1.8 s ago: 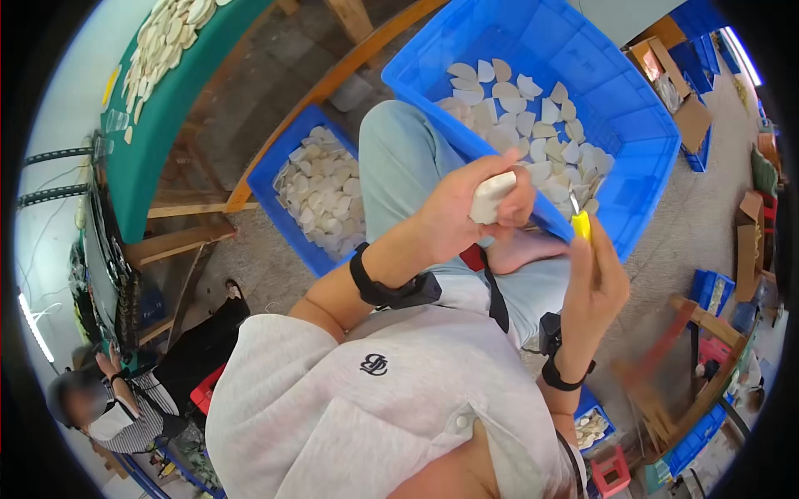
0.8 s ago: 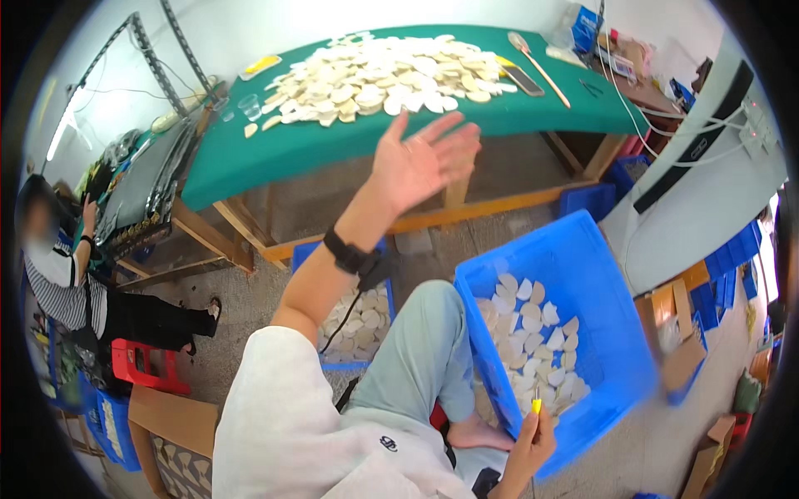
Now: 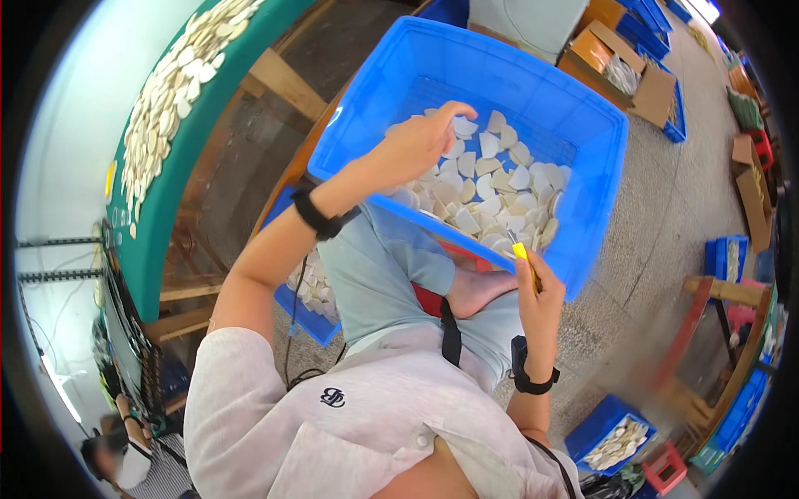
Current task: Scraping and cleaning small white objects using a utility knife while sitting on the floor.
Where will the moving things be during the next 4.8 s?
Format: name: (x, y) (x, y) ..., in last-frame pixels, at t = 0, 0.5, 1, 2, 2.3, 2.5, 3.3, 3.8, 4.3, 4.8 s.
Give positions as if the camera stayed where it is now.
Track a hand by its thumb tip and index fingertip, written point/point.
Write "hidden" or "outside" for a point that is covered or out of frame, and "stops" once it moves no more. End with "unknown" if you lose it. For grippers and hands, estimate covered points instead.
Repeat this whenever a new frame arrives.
yellow utility knife: (521, 253) (545, 268) (563, 283) (532, 283) (540, 290) (502, 281) (487, 267) (472, 281) (462, 283) (489, 270)
white half-round piece: hidden hidden (532, 191) (475, 265) (476, 268) (454, 275) (438, 240) (425, 257) (415, 263) (403, 258)
left hand: (451, 134)/(463, 137) (510, 187)/(526, 184) (532, 198)/(547, 183) (453, 275)/(483, 226) (455, 274)/(481, 216) (465, 292)/(487, 252) (435, 249)/(461, 241) (452, 263)/(445, 248) (443, 263)/(433, 261) (401, 227)/(413, 263)
right hand: (522, 262)/(525, 251) (544, 275)/(545, 265) (547, 278)/(555, 264) (493, 288)/(494, 282) (494, 287)/(505, 281) (478, 275)/(486, 272) (483, 282)/(491, 258) (468, 295)/(480, 266) (460, 299)/(469, 267) (483, 284)/(496, 258)

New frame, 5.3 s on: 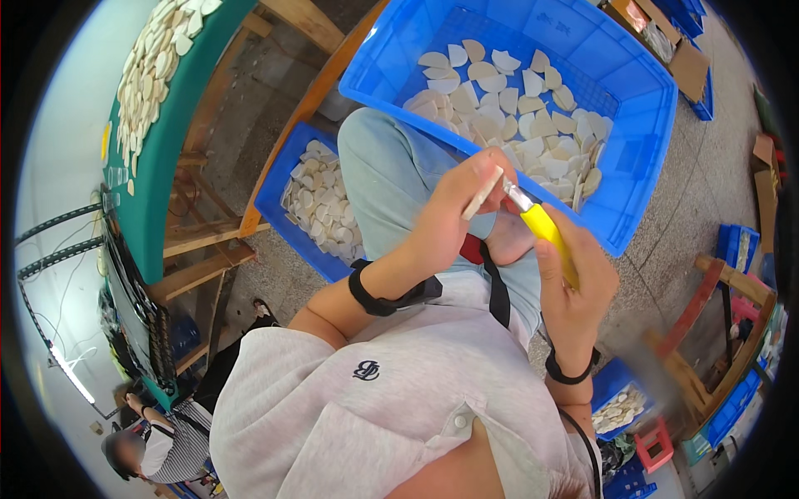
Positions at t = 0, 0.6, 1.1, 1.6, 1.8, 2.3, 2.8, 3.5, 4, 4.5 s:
yellow utility knife: (542, 226) (536, 232) (532, 228) (563, 210) (568, 213) (550, 219) (531, 225) (530, 217) (525, 223) (555, 218)
white half-round piece: (482, 195) (484, 201) (479, 200) (474, 188) (467, 190) (466, 186) (487, 186) (483, 185) (475, 194) (455, 191)
left hand: (473, 150)/(498, 191) (520, 206)/(501, 206) (515, 203)/(497, 203) (465, 149)/(493, 191) (463, 144)/(477, 190) (456, 130)/(467, 184) (507, 200)/(509, 191) (510, 187)/(502, 188) (504, 196)/(492, 178) (460, 144)/(461, 189)
right hand: (536, 243)/(552, 209) (532, 251)/(549, 217) (529, 248)/(546, 214) (562, 226)/(571, 204) (568, 227)/(575, 204) (548, 235)/(561, 207) (529, 242)/(543, 207) (527, 235)/(545, 203) (519, 241)/(539, 208) (553, 233)/(566, 207)

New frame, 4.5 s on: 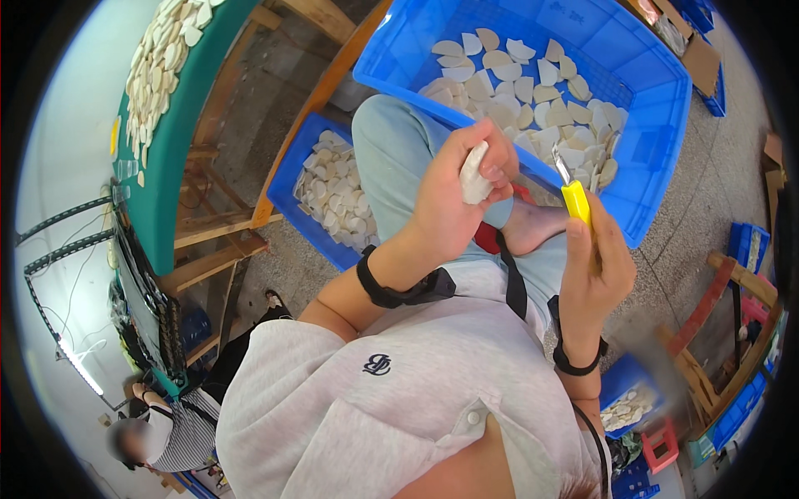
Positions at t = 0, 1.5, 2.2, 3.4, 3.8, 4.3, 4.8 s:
yellow utility knife: (576, 203) (563, 228) (561, 230) (588, 214) (554, 222) (547, 221) (593, 215)
white half-round piece: (474, 173) (493, 192) (495, 197) (491, 180) (500, 190) (493, 192) (489, 184)
left hand: (479, 126)/(481, 172) (532, 214)/(520, 195) (531, 215)/(519, 194) (482, 134)/(517, 194) (532, 202)/(524, 177) (526, 192)/(516, 185) (496, 164)/(510, 187)
right hand: (573, 219)/(587, 193) (553, 244)/(572, 206) (556, 248)/(574, 209) (586, 227)/(600, 197) (546, 239)/(567, 202) (540, 240)/(562, 201) (583, 233)/(601, 202)

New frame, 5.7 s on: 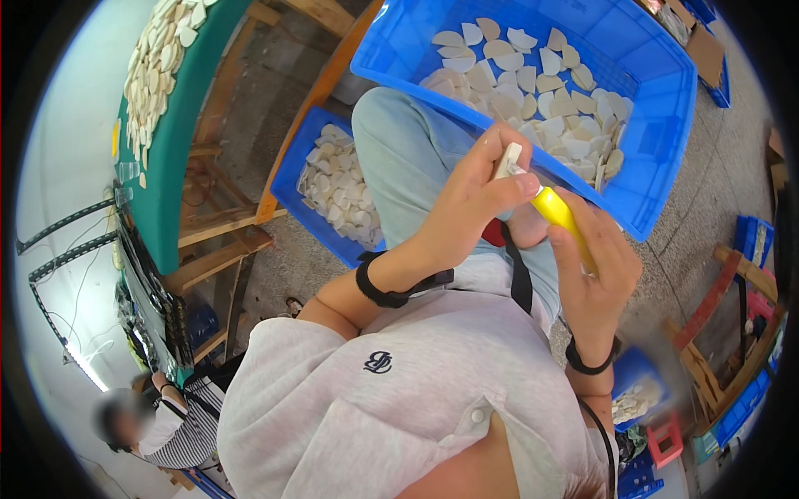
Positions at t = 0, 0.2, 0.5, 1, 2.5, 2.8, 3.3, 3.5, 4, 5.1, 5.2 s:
yellow utility knife: (552, 208) (552, 210) (552, 211) (609, 183) (594, 153) (612, 147) (593, 171) (590, 179) (594, 179) (662, 201) (663, 198)
white half-round piece: (506, 166) (506, 171) (501, 177) (492, 178) hidden hidden hidden hidden hidden hidden hidden
left hand: (519, 169)/(526, 170) (526, 187)/(526, 172) (533, 182)/(518, 177) (505, 153)/(509, 185) (184, 59)/(207, 41) (362, 36)/(355, 12) (486, 118)/(479, 110) (484, 122)/(476, 114) (553, 111)/(554, 103) (586, 175)/(598, 157) (586, 174)/(599, 149)
right hand: (552, 226)/(569, 192) (551, 229)/(568, 195) (549, 231)/(567, 194) (603, 200)/(614, 176) (598, 171)/(598, 154) (610, 157)/(617, 149) (587, 174)/(591, 171) (582, 180)/(586, 179) (588, 180)/(594, 180) (624, 192)/(621, 187) (625, 192)/(620, 189)

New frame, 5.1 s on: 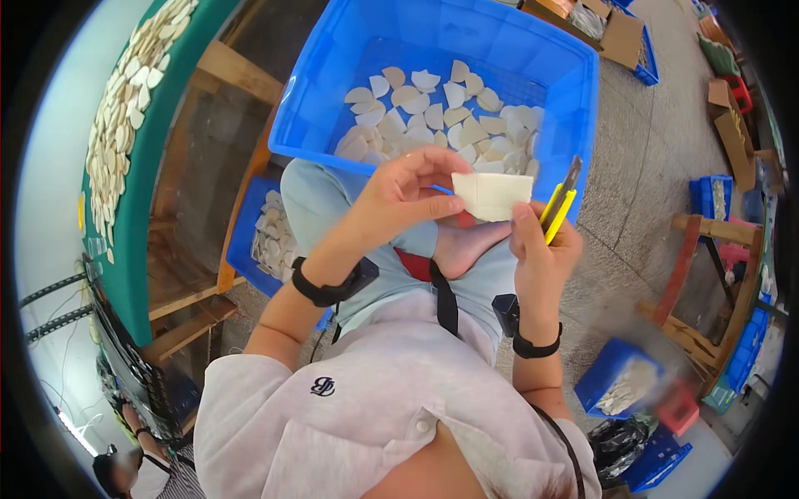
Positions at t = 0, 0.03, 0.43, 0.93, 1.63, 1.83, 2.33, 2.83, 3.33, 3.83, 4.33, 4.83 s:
yellow utility knife: (561, 203) (560, 201) (509, 211) (497, 221) (478, 237) (472, 240) (462, 240) (485, 227) (457, 243) (454, 247) stops
white half-round piece: (492, 196) (491, 196) (464, 208) (414, 203) (412, 220) (410, 222) (399, 229) (384, 224) (396, 217) (395, 225) (390, 234) (384, 239)
left hand: (461, 206)/(474, 185) (459, 205)/(472, 178) (446, 222)/(462, 177) (427, 214)/(436, 189) (443, 237)/(431, 202) (443, 233)/(425, 205) (435, 225)/(417, 219) (375, 184)/(403, 222) (418, 227)/(418, 211) (422, 233)/(414, 221) (423, 238)/(409, 226) (424, 237)/(402, 228)
right hand: (517, 207)/(515, 203) (517, 207)/(513, 206) (486, 218)/(484, 248) (501, 235)/(496, 217) (479, 254)/(482, 220) (477, 258)/(479, 221) (465, 261)/(472, 223) (488, 242)/(495, 213) (465, 259)/(465, 225) (460, 265)/(462, 228) (459, 269)/(462, 230) (452, 268)/(456, 232)

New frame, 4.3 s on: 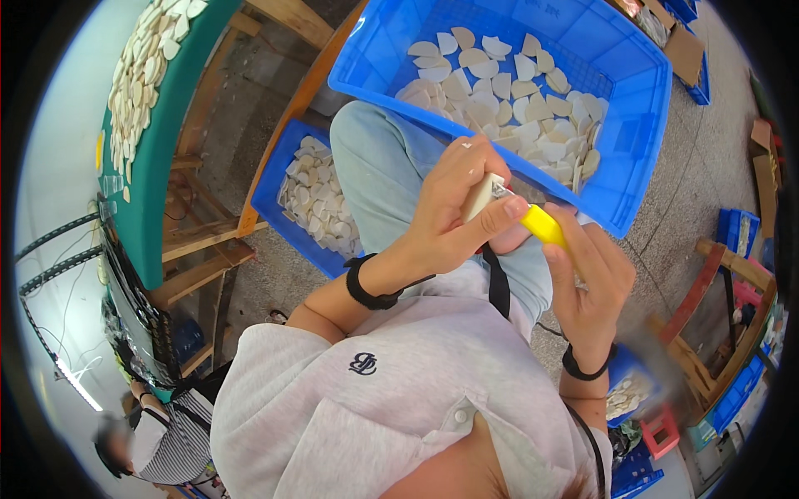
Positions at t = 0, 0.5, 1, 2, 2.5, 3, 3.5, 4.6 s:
yellow utility knife: (542, 226) (537, 224) (570, 210) (539, 230) (534, 230) (553, 215) (577, 211) (534, 228)
white half-round piece: (482, 197) (472, 201) (464, 186) (488, 191) (477, 201) (473, 197) (463, 192) (473, 204)
left hand: (522, 208)/(502, 192) (519, 206)/(493, 193) (459, 145)/(475, 191) (517, 210)/(502, 194) (511, 214)/(494, 199) (509, 208)/(491, 204) (470, 139)/(468, 194) (518, 211)/(490, 206)
right hand: (544, 247)/(557, 207) (536, 246)/(550, 208) (576, 230)/(578, 202) (540, 251)/(553, 213) (535, 252)/(548, 214) (548, 238)/(563, 205) (582, 229)/(586, 203) (534, 249)/(547, 211)

